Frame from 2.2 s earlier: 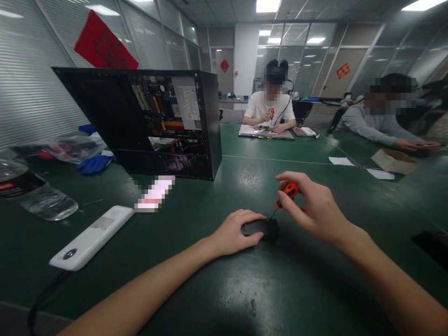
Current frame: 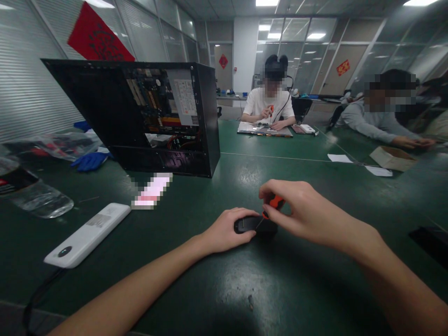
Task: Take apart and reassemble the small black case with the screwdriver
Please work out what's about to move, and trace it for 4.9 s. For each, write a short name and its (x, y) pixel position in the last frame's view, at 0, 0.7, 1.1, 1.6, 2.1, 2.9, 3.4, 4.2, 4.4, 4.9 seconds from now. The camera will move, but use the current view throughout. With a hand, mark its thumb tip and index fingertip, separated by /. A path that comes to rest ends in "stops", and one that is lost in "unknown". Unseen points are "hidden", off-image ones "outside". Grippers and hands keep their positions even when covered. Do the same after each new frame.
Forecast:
orange and black screwdriver: (270, 208) (272, 210) (267, 216) (271, 210) (275, 205) (275, 217) (277, 217) (271, 217) (274, 218) (271, 222)
right hand: (266, 209)/(264, 205) (265, 215)/(259, 198) (269, 220)/(250, 195) (266, 218)/(255, 208) (262, 211)/(255, 198) (278, 219)/(267, 216) (277, 220)/(270, 219) (279, 225)/(274, 224) (285, 222)/(278, 226) (282, 226)/(267, 226)

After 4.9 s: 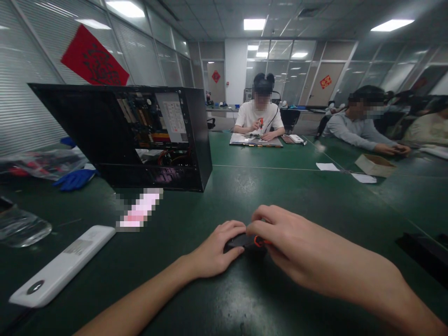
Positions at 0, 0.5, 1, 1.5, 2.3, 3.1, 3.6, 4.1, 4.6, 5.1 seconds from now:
orange and black screwdriver: (259, 241) (280, 214) (287, 207) (266, 229) (277, 222) (271, 229) (269, 226) (264, 233) (264, 235) (266, 243)
left hand: (244, 250)/(254, 234) (242, 250)/(254, 236) (233, 231)/(234, 213) (238, 233)/(234, 216) (250, 269)/(244, 216) (249, 270)/(249, 220) (250, 270)/(250, 222) (249, 269)/(250, 223) (252, 273)/(249, 223) (244, 272)/(247, 231)
right hand: (270, 245)/(255, 246) (278, 216)/(273, 214) (286, 207)/(283, 214) (265, 230)/(263, 238) (275, 222)/(275, 223) (271, 230)/(268, 222) (259, 234)/(260, 228) (255, 238)/(254, 238) (263, 241)/(250, 238) (264, 247)/(247, 243)

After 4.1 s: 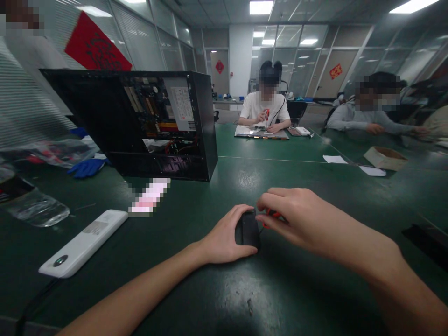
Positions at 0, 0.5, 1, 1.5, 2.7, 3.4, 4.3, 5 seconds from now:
orange and black screwdriver: (273, 216) (273, 218) (275, 224) (271, 222) (302, 214) (306, 236) stops
small black case with green circuit board: (249, 231) (250, 231) (249, 236) (251, 237) (251, 245) stops
flat black case cover: (251, 230) (251, 229) (251, 234) (251, 234) (252, 241) stops
left hand: (256, 252)/(256, 209) (259, 255)/(256, 209) (251, 254)/(254, 217) (254, 252)/(256, 224) (257, 259)/(261, 235) stops
right hand: (263, 220)/(262, 220) (271, 223)/(259, 220) (273, 228)/(257, 224) (271, 227)/(255, 223) (302, 207)/(305, 204) (308, 226)/(309, 224) (309, 226)/(309, 223) (310, 223)/(313, 220)

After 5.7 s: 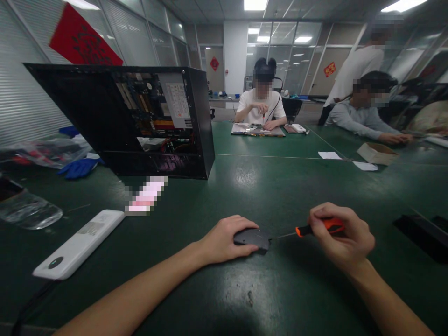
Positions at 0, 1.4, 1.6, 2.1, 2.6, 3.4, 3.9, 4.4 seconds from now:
orange and black screwdriver: (307, 231) (295, 251) (292, 253) (293, 251) (302, 242) (299, 244) stops
flat black case cover: (253, 237) (256, 239) (256, 239) (253, 237) (254, 235) (255, 234) (249, 228) (265, 220)
left hand: (257, 252)/(260, 231) (261, 256)/(263, 233) (262, 254)/(263, 232) (241, 251)/(249, 228) (240, 247)/(249, 227) (243, 246)/(250, 225) (246, 240)/(252, 220) (247, 244)/(249, 216)
right hand: (310, 218)/(314, 216) (292, 258)/(290, 258) (289, 258)/(288, 259) (289, 258)/(288, 259) (299, 246)/(298, 244) (262, 247)/(260, 230) (265, 233)/(259, 230) (275, 211)/(271, 210)

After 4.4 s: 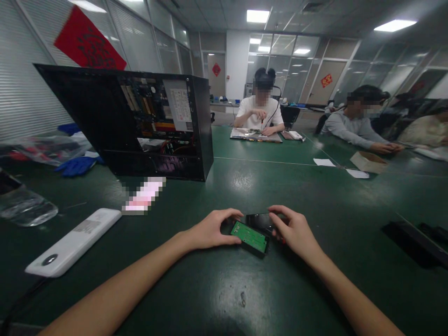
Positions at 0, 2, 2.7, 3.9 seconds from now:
small black case with green circuit board: (249, 237) hidden (376, 203) (376, 203)
flat black case cover: (260, 222) (252, 221) (248, 220) (404, 181)
left hand: (241, 245)/(244, 218) (240, 234)/(242, 229) (239, 233)/(244, 225) (238, 233)/(244, 225)

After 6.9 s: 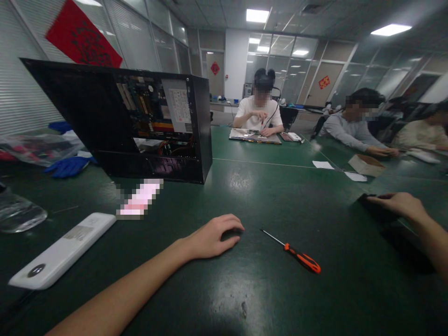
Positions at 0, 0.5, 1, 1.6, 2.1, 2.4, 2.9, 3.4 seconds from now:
small black case: (408, 248) (408, 248) (408, 248) (407, 244) (406, 245) (404, 244) (245, 234) (247, 242)
left hand: (238, 239)/(246, 233) (239, 241)/(245, 235) (239, 240)/(245, 236) (239, 239)/(246, 236) (239, 241)/(246, 236) (240, 241)/(247, 236) (246, 246)/(251, 218) (246, 244)/(248, 231)
right hand: (368, 196)/(379, 202) (368, 196)/(380, 201) (393, 194)/(400, 199) (410, 242)/(416, 241) (404, 243)/(413, 233) (404, 242)/(405, 231) (251, 251)/(242, 234) (298, 264)/(292, 243)

